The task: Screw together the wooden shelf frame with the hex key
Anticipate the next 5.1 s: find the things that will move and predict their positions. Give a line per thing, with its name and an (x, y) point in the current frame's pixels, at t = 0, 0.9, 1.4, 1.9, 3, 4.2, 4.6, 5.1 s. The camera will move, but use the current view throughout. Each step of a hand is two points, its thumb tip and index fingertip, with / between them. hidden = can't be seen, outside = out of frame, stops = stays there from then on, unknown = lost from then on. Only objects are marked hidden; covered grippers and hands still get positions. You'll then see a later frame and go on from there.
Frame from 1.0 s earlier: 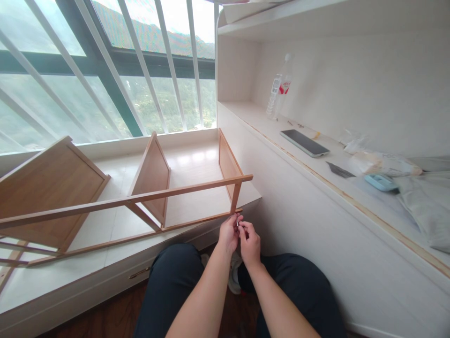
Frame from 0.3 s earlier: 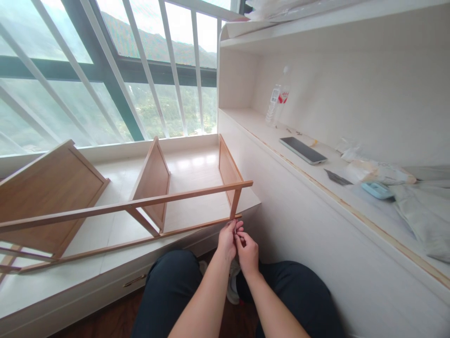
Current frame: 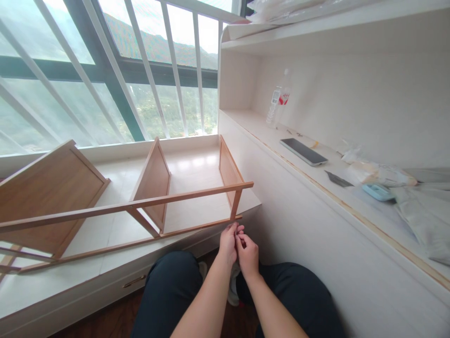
right hand: (236, 235)/(235, 239) (237, 235)/(233, 232) (232, 233)/(232, 235) (245, 231)/(240, 232) (231, 236)/(231, 239) stops

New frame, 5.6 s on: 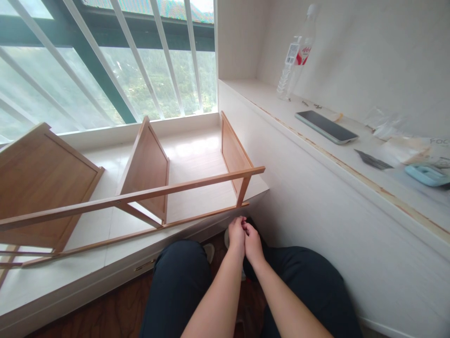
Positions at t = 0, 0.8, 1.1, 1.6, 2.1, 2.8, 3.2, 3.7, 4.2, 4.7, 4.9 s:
left hand: (240, 213)/(243, 216) (241, 213)/(243, 216) (242, 213)/(244, 216) (242, 212)/(245, 215) (244, 205)/(247, 209) (242, 204)/(244, 205) stops
right hand: (237, 224)/(237, 227) (238, 225)/(238, 228) (239, 226)/(239, 229) (240, 227)/(240, 229) (241, 222)/(241, 222) (247, 218)/(244, 221) stops

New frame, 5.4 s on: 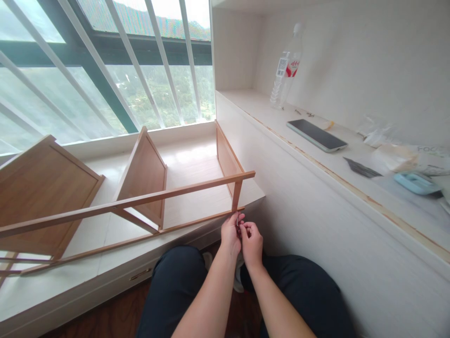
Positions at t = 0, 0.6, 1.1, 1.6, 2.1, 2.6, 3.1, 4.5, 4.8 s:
small metal hex key: (238, 225) (236, 223) (236, 221) (237, 219) (235, 220) (237, 216) stops
right hand: (242, 225)/(241, 227) (237, 224)/(234, 227) (234, 221)/(235, 225) (234, 218)/(233, 224) (237, 223)/(234, 220) (240, 218)/(237, 219) (240, 214)/(239, 216) (242, 220)/(240, 223) (241, 222)/(239, 225)

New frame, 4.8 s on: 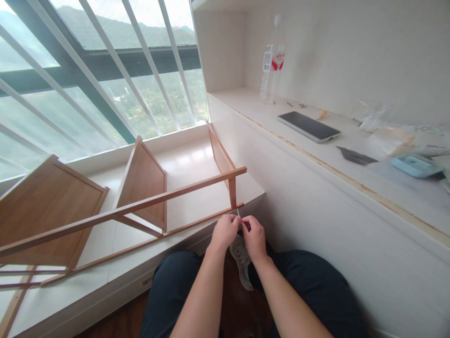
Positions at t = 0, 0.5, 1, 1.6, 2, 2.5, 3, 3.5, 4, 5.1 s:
left hand: (241, 214)/(240, 221) (231, 216)/(233, 207) (227, 214)/(233, 209) (227, 214)/(233, 210) (227, 214)/(233, 210) (227, 214)/(233, 210) (227, 213)/(232, 210) (228, 212)/(231, 210) (227, 213)/(232, 210) (243, 207)/(246, 212)

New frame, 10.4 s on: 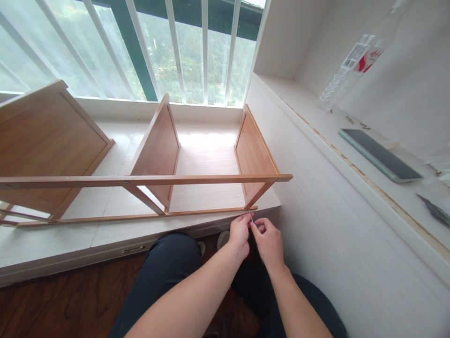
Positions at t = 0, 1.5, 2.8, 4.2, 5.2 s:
left hand: (250, 212)/(252, 214) (252, 214)/(256, 222) stops

